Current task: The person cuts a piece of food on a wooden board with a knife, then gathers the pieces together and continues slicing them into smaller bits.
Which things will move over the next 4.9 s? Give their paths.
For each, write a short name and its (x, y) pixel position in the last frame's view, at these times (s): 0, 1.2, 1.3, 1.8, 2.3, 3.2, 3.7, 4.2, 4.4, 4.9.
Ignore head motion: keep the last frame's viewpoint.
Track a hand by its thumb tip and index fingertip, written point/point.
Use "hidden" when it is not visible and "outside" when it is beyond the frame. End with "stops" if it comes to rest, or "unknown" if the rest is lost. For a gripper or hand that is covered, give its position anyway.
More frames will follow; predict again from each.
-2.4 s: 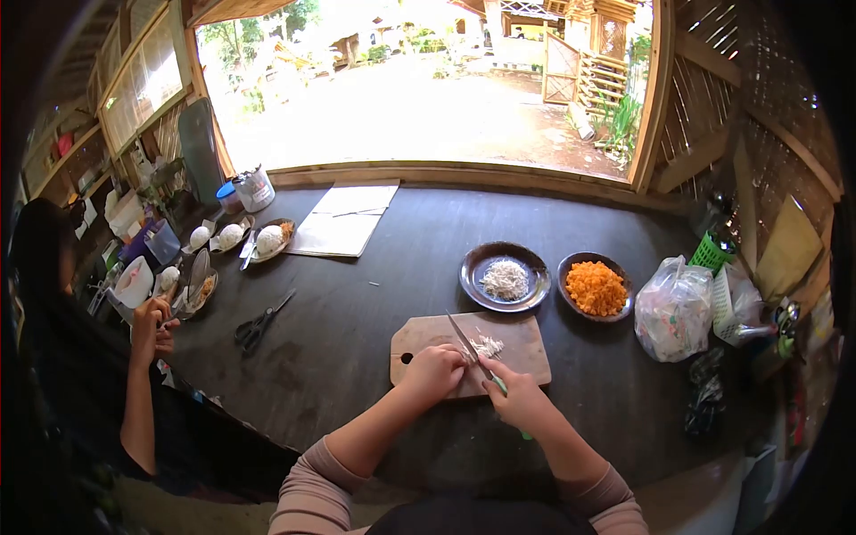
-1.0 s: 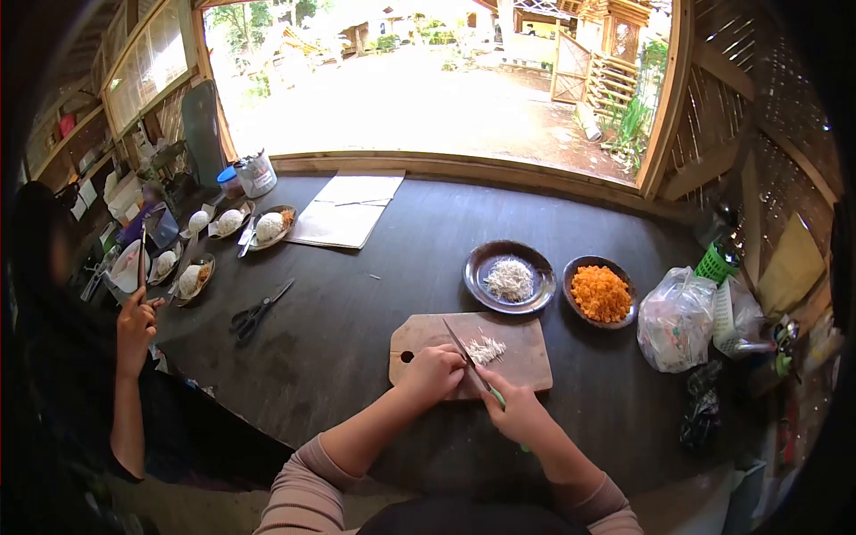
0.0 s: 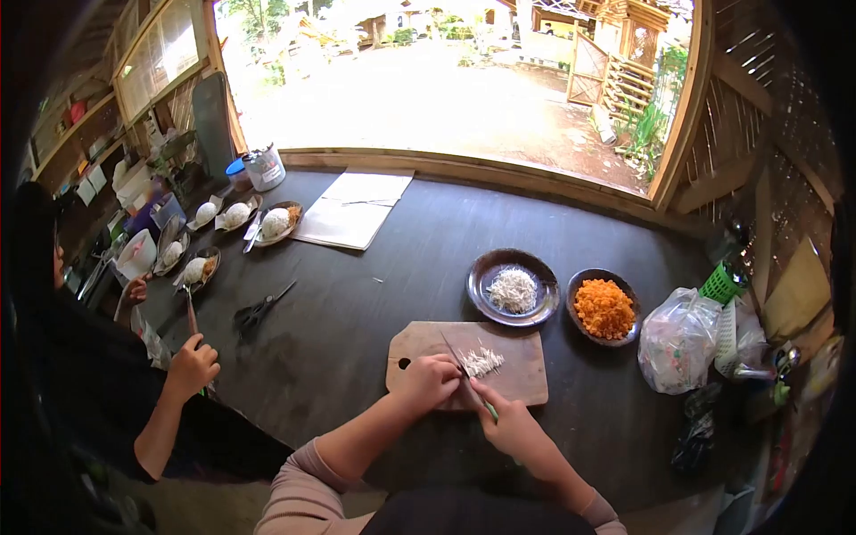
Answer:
green-handled kitchen knife: (471, 381) (484, 381) (484, 382) (483, 393) (481, 395) (481, 395) (481, 393) (479, 393) (478, 393) (475, 387)
right hand: (479, 408)/(473, 380) (495, 410)/(490, 384) (496, 412)/(492, 386) (497, 415)/(493, 390) (495, 417)/(491, 395) (494, 417)/(490, 395) (493, 417)/(489, 394) (491, 419)/(486, 394) (491, 420)/(485, 395) (487, 410)/(481, 389)

